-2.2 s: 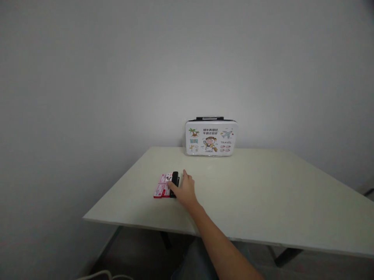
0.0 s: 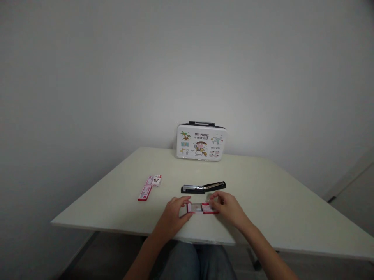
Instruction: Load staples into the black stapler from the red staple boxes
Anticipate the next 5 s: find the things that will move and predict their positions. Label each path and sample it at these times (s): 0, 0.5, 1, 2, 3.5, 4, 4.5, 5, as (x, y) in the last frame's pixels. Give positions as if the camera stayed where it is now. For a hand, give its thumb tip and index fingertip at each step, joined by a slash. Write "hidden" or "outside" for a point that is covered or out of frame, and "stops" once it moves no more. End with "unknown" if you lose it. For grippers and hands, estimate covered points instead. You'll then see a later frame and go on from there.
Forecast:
black stapler: (203, 187) (203, 187) (203, 187) (204, 188) (207, 196) (201, 193) (212, 194) (216, 199)
red staple box: (202, 208) (198, 209) (200, 208) (205, 209) (206, 209) (206, 209) (206, 209) (189, 202)
left hand: (190, 213)/(192, 197) (190, 214)/(191, 198) (190, 214)/(191, 199) (185, 193)/(184, 186) (191, 203)/(190, 196) (191, 204)/(190, 196) (189, 211)/(204, 195) (187, 214)/(192, 199)
right hand: (212, 202)/(212, 202) (203, 205)/(200, 205) (209, 200)/(209, 200) (207, 209)/(204, 207) (217, 196)/(218, 205) (201, 191)/(199, 187) (207, 189)/(209, 186) (217, 191)/(214, 190)

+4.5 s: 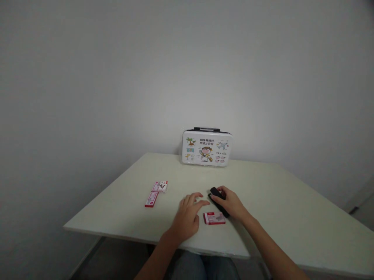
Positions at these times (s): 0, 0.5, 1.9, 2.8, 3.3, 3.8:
black stapler: (219, 201) (224, 207) (212, 205) stops
red staple box: (214, 219) (195, 210) hidden (204, 219) stops
red staple box: (151, 199) (151, 199) (206, 210) stops
red staple box: (156, 187) (156, 187) (156, 187) (179, 219) (205, 207) (204, 208)
small white printed box: (163, 186) (163, 186) (163, 186) (163, 186) (163, 186) (171, 185)
left hand: (196, 219)/(211, 202) (194, 222)/(199, 207) (211, 226)/(207, 205) (180, 229)/(181, 210) (214, 224)/(213, 200) (172, 184)/(172, 182)
right hand: (214, 196)/(216, 193) (224, 198)/(221, 198) (212, 197)/(210, 200) (212, 197)/(210, 201) (212, 197)/(209, 202) (208, 225)/(218, 204)

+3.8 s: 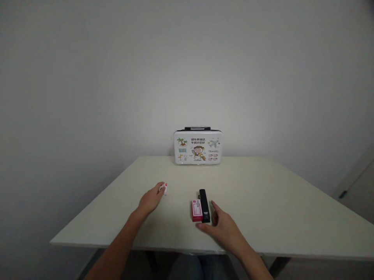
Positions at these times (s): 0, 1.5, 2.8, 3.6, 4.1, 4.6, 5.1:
black stapler: (204, 205) (255, 199) stops
red staple box: (197, 208) (250, 205) stops
small white printed box: (164, 187) hidden (241, 191) stops
left hand: (165, 187)/(165, 184) (248, 188)/(239, 188) (190, 207)/(184, 193) stops
right hand: (201, 225)/(211, 203) (252, 216)/(252, 212) (207, 206)/(209, 193) (210, 207)/(210, 194) stops

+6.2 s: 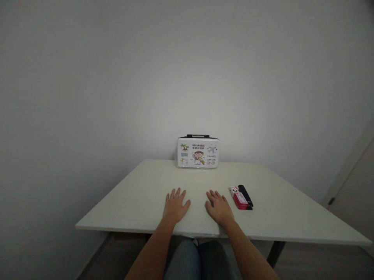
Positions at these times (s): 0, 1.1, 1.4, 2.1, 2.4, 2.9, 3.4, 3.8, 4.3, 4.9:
black stapler: (246, 197) (246, 197) (246, 197) (237, 198) (208, 198) (196, 199) (210, 201) stops
red staple box: hidden hidden hidden hidden hidden hidden hidden hidden (189, 206) (176, 195)
red staple box: (241, 199) (241, 199) (241, 199) (232, 201) (202, 202) (190, 202) (189, 202) (189, 199) (173, 197) (165, 191)
small white printed box: (234, 191) (234, 191) (234, 191) (225, 191) (199, 191) (187, 189) stops
left hand: (189, 201)/(185, 191) (189, 202)/(185, 191) (189, 202)/(185, 191) (188, 202)/(185, 191) (185, 200)/(185, 191) (188, 196)/(185, 191) (184, 192)/(181, 190) (193, 198)/(186, 192) (173, 191)/(169, 188) (179, 193)/(178, 193)

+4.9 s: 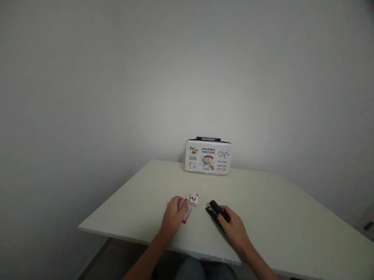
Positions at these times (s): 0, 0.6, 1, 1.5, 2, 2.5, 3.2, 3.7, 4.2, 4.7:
black stapler: (218, 213) (215, 216) (208, 216) (207, 213) (213, 211) (213, 214) (206, 212) (206, 210) (209, 207) (220, 211)
red staple box: (182, 205) (179, 207) (176, 209) (173, 211) stops
left hand: (185, 202)/(184, 202) (179, 206)/(178, 197) (191, 218)/(192, 208) (203, 234)/(207, 218) (203, 229)/(206, 219) (204, 228)/(206, 218) stops
right hand: (221, 214)/(218, 210) (219, 219)/(216, 212) (216, 222)/(210, 207) (202, 213)/(208, 209) (214, 202)/(216, 201) (230, 202)/(228, 202) (202, 211)/(201, 203) (201, 207)/(204, 207) (208, 196)/(208, 200) (236, 196)/(232, 198)

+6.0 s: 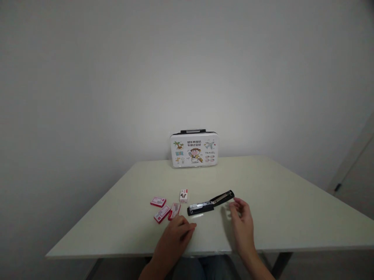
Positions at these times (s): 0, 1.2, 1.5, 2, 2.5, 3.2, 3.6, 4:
red staple box: (174, 212) (174, 212) (174, 212) (174, 210) (196, 225) (204, 225) (200, 227) (200, 227)
left hand: (193, 229)/(198, 228) (196, 231)/(199, 228) (196, 228)/(198, 226) (174, 217)/(171, 210) (194, 235)/(196, 219) (193, 233)/(194, 220) (197, 234)/(196, 213) (196, 234)/(195, 215)
right hand: (231, 204)/(234, 199) (198, 229)/(201, 236) (198, 226)/(201, 235) (201, 220)/(204, 231) (203, 219)/(205, 223) (213, 220)/(219, 228) (203, 205)/(201, 207) (194, 203)/(194, 206)

